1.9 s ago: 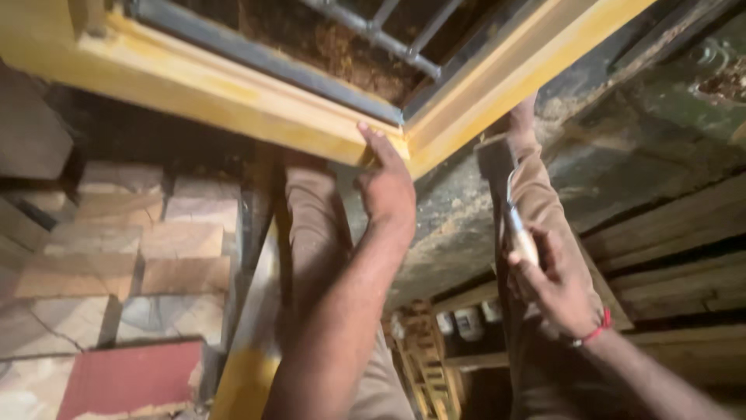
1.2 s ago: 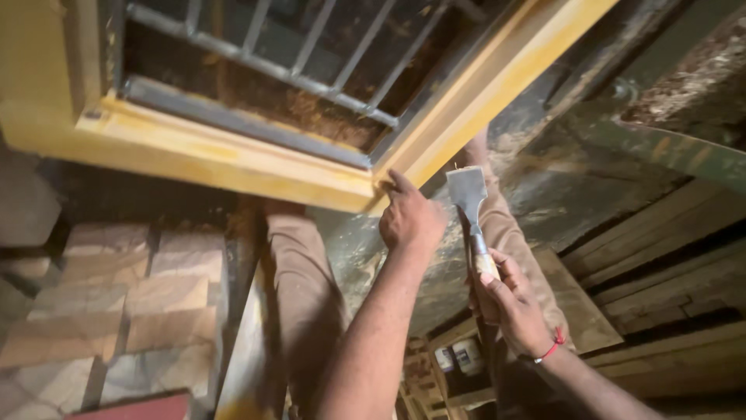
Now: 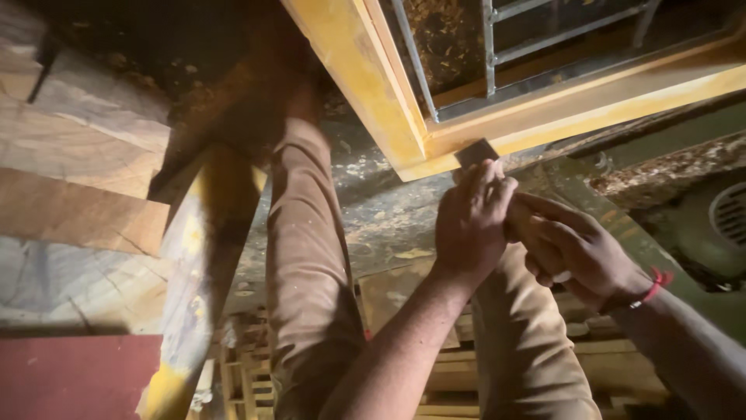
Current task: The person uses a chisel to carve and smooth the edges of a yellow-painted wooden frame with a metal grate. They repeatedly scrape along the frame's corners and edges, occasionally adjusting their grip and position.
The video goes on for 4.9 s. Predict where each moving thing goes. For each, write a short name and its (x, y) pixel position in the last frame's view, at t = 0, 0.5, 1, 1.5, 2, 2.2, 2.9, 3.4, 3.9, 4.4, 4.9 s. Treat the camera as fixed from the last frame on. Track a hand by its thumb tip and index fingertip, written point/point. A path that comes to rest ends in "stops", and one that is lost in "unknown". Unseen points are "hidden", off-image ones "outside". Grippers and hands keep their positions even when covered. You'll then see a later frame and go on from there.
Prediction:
wide chisel with wooden handle: (501, 196) (482, 190) (509, 206) (463, 201) (461, 201) (459, 202) (474, 199) (458, 203) (452, 194) (469, 200) (435, 188)
left hand: (498, 207)/(507, 178) (484, 192)/(487, 169) (500, 221)/(516, 196) (460, 203)/(465, 186) (461, 201)/(463, 192) (459, 204)/(463, 189) (467, 200)/(481, 178) (461, 211)/(463, 187) (452, 195)/(456, 179) (457, 203)/(472, 186) (429, 189)/(437, 176)
right hand: (542, 220)/(517, 198) (488, 212)/(471, 204) (536, 248)/(521, 216) (482, 230)/(469, 206) (471, 229)/(457, 208) (465, 226)/(447, 213) (483, 230)/(479, 197) (471, 231)/(462, 201) (459, 216)/(453, 186) (475, 241)/(474, 206) (424, 223)/(439, 195)

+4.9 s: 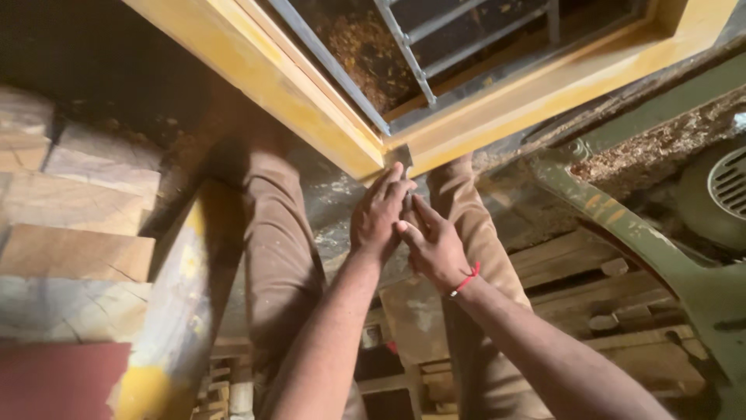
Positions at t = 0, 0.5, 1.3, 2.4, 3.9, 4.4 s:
wide chisel with wooden handle: (408, 196) (468, 208) (506, 208) (539, 72) (551, 98) (546, 103)
yellow wooden frame with metal grate: (431, 58) (431, 58) (431, 58) outside outside outside
left hand: (402, 197)/(408, 185) (377, 211)/(381, 180) (397, 196)/(370, 152) (535, 85)/(568, 57) (396, 167)/(434, 121) (409, 154)/(454, 101)
right hand: (401, 231)/(415, 202) (450, 255)/(466, 224) (487, 246)/(499, 221) (478, 92)/(479, 70) (499, 137)/(545, 119) (502, 143)/(545, 120)

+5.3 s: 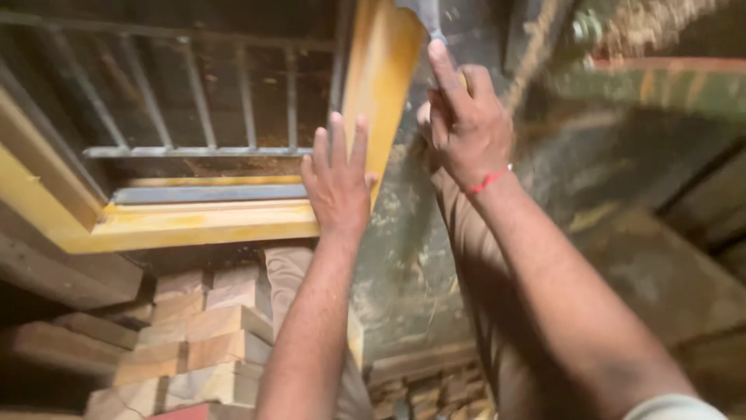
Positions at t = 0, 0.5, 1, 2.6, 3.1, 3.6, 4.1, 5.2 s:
wide chisel with wooden handle: (436, 37) (439, 17) outside (513, 24) (439, 149) (416, 115) (506, 37) (464, 158)
yellow wooden frame with metal grate: (204, 105) (195, 90) (206, 92) (214, 52) (228, 74) (221, 65) (222, 69) (218, 146)
left hand: (373, 175)/(361, 118) (375, 174)/(363, 116) (359, 178)/(315, 146) (63, 51)/outside (271, 66)/(219, 55) (261, 64)/(210, 55) (294, 64)/(243, 44) (377, 184)/(368, 164)
right hand: (441, 111)/(440, 60) (448, 107)/(446, 57) (448, 10)/outside (474, 46)/(497, 26) (435, 174)/(439, 141) (423, 162)/(418, 122) (465, 44)/(487, 33) (459, 211)/(465, 166)

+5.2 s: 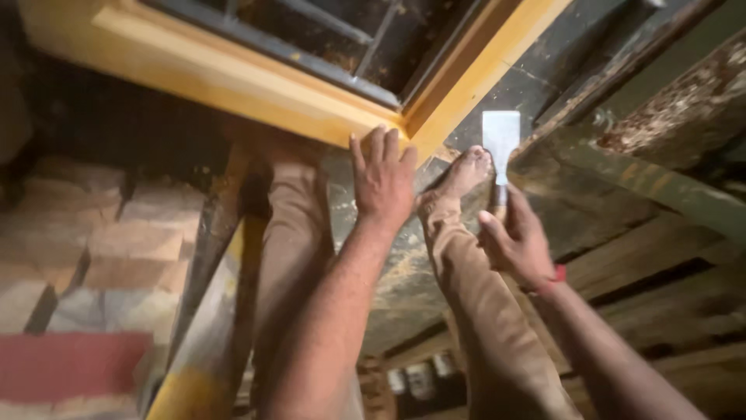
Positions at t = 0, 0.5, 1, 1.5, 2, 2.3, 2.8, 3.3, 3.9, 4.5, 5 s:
wide chisel with wooden handle: (501, 175) (479, 153) (474, 150) (471, 155) (469, 149) (498, 139) (481, 152) (478, 152) (502, 148) (507, 148) (512, 141)
yellow wooden frame with metal grate: (326, 47) outside stops
left hand: (406, 167)/(407, 147) (487, 215)/(466, 162) (506, 180)/(473, 136) (478, 161)/(472, 133) (478, 152)/(471, 132) (505, 155)/(498, 125) (485, 159)/(480, 135) (485, 162)/(479, 129) (496, 133)/(503, 138) (501, 120)/(524, 120) (517, 110)/(532, 115)
right hand: (482, 215)/(492, 183) (502, 198)/(494, 156) (497, 180)/(493, 151) (469, 176)/(469, 165) (463, 173)/(464, 150) (506, 173)/(498, 141) (482, 172)/(478, 159) (479, 176)/(485, 150) (507, 182)/(504, 155) (492, 184)/(487, 159) (507, 169)/(502, 148)

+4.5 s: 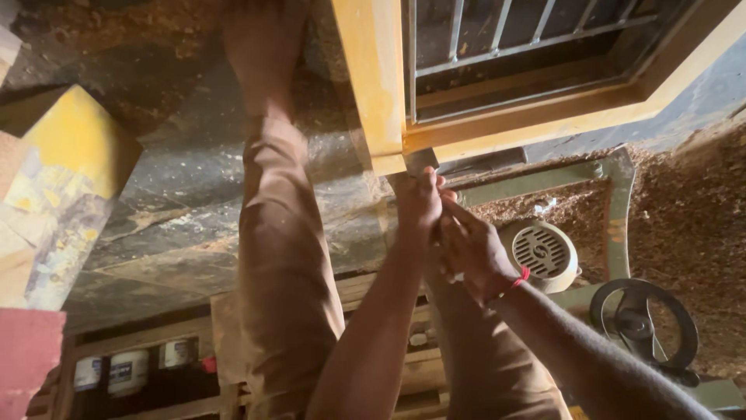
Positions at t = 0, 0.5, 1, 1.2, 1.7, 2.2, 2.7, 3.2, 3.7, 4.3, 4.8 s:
wide chisel with wooden handle: (436, 195) (443, 192) (441, 192) (430, 192) (446, 190) (428, 190) (455, 190) (428, 186) (458, 188) (448, 190) (431, 178)
left hand: (427, 168)/(436, 176) (445, 171)/(445, 177) (430, 166)/(445, 179) (424, 157)/(433, 172) (440, 160)/(449, 176) (425, 158)/(430, 176) (446, 166)/(453, 173) (424, 156)/(431, 169) (448, 159)/(459, 165) (442, 146)/(449, 156) (432, 152)/(441, 169)
right hand: (445, 222)/(435, 199) (459, 217)/(446, 196) (446, 215)/(440, 190) (432, 212)/(426, 191) (459, 222)/(452, 196) (434, 199)/(425, 190) (470, 218)/(457, 197) (434, 204)/(426, 183) (473, 209)/(457, 190) (456, 173)/(439, 208) (451, 193)/(435, 195)

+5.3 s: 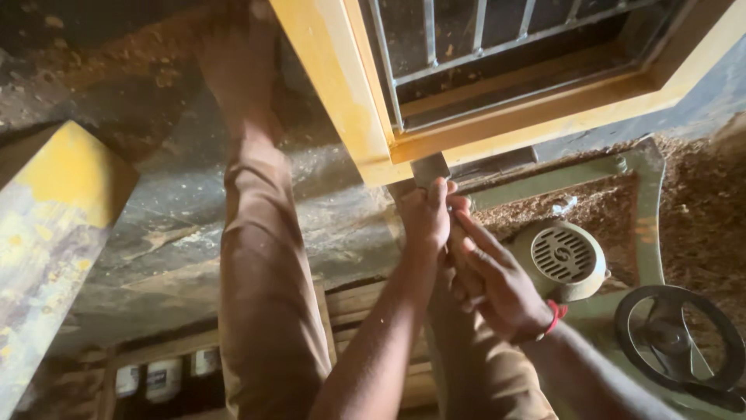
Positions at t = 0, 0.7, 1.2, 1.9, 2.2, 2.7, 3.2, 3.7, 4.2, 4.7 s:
wide chisel with wooden handle: (446, 204) (443, 203) (419, 190) (433, 202) (424, 200) (453, 194) (426, 199) (446, 198) (424, 199) (486, 194)
left hand: (443, 179)/(455, 189) (431, 176)/(450, 180) (416, 161)/(430, 177) (422, 174)/(435, 184) (421, 169)/(431, 182) (446, 166)/(458, 178) (420, 170)/(431, 183) (438, 167)/(449, 179) (415, 164)/(426, 179) (435, 177)/(430, 176)
right hand: (470, 250)/(459, 215) (463, 224)/(448, 200) (425, 219)/(422, 188) (443, 235)/(434, 205) (431, 227)/(425, 201) (464, 238)/(460, 202) (433, 223)/(425, 200) (453, 237)/(449, 201) (429, 229)/(426, 197) (472, 238)/(466, 228)

